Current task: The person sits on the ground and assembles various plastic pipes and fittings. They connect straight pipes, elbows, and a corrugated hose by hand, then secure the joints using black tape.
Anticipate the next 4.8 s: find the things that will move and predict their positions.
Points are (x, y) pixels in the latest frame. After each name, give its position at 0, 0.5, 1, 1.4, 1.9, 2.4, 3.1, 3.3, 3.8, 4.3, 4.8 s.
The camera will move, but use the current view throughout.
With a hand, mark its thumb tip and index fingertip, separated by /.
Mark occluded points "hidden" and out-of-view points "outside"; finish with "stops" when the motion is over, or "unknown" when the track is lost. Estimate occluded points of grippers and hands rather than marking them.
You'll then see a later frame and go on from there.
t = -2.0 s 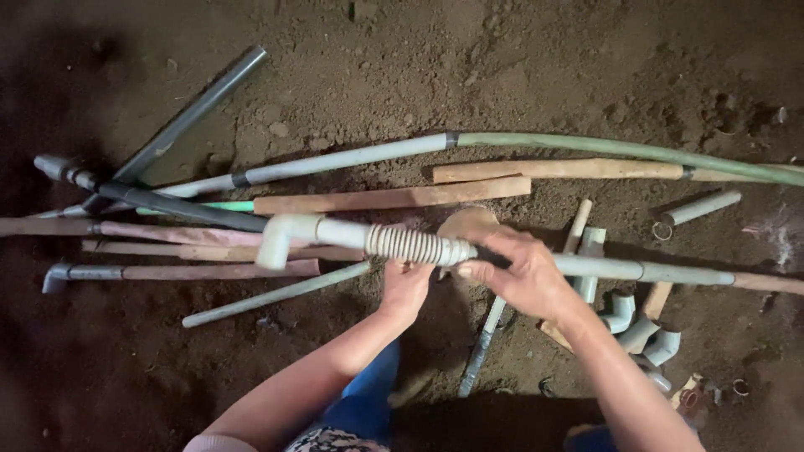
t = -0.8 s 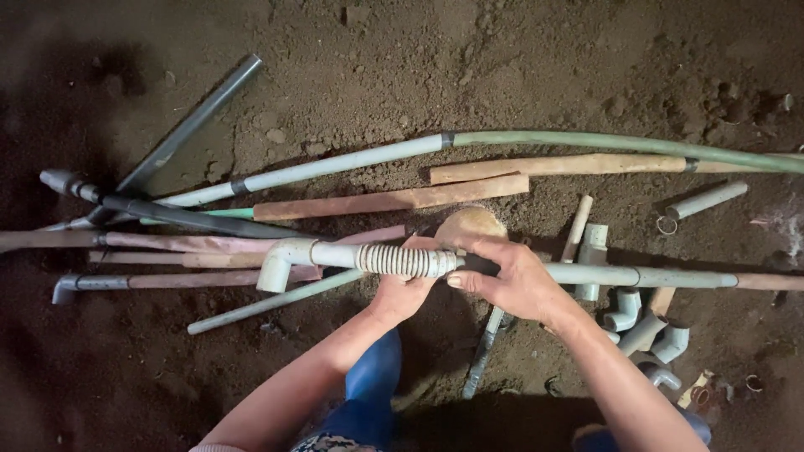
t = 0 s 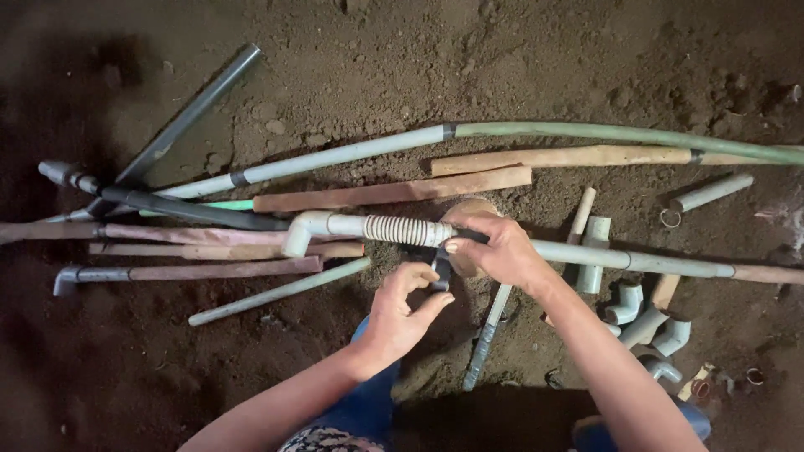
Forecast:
long gray pipe assembly with corrugated hose and elbow: (553, 251) (554, 253) (552, 261) (553, 264) (552, 267) (552, 270) (556, 264) (561, 260) (560, 258) (556, 248) (556, 257)
roll of black tape: (437, 274) (449, 262) (463, 189) (447, 189) (437, 195) (446, 226) (442, 245) (440, 250) (437, 264) (460, 299) (478, 213)
left hand: (453, 297)/(437, 275) (455, 293)/(452, 277) (467, 198)/(470, 175) (455, 177)/(451, 158) (449, 195)/(443, 184) (462, 217)/(442, 194) (449, 255)/(449, 247) (444, 270)/(440, 250) (455, 275)/(434, 261) (479, 329)/(463, 288) (487, 224)/(485, 180)
right hand: (452, 250)/(445, 224) (445, 255)/(439, 233) (453, 259)/(444, 249) (453, 266)/(443, 252) (447, 277)/(449, 245) (441, 278)/(441, 242) (469, 264)/(456, 241) (467, 263)/(458, 248) (460, 254)/(446, 226) (459, 242)/(444, 220) (446, 256)/(457, 262)

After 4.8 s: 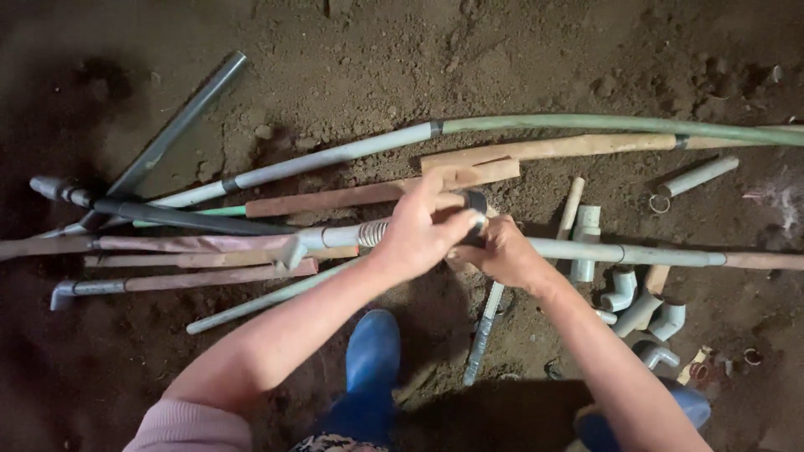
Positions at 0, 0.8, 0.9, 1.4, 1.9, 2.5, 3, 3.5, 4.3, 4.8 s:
long gray pipe assembly with corrugated hose and elbow: (548, 249) (551, 254) (552, 252) (556, 253) (557, 249) (559, 229) (547, 237) (541, 241) (553, 238) (562, 242)
roll of black tape: (469, 208) (438, 214) (435, 215) hidden hidden (444, 257) hidden hidden (422, 288) (419, 270)
left hand: (478, 219)/(475, 176) (456, 212)/(446, 190) (463, 260)/(453, 255) (449, 242)/(444, 233) (441, 251)/(432, 240) (459, 276)/(440, 240) (444, 242)/(435, 221) (433, 251)/(431, 241) (423, 264)/(429, 255) (422, 241)/(421, 240)
right hand: (440, 253)/(451, 258) (450, 259)/(445, 243) (452, 256)/(446, 245) (462, 254)/(444, 233) (452, 258)/(442, 228) (459, 221)/(453, 192) (445, 239)/(437, 205) (438, 253)/(437, 217) (457, 238)/(455, 205) (477, 248)/(481, 218)

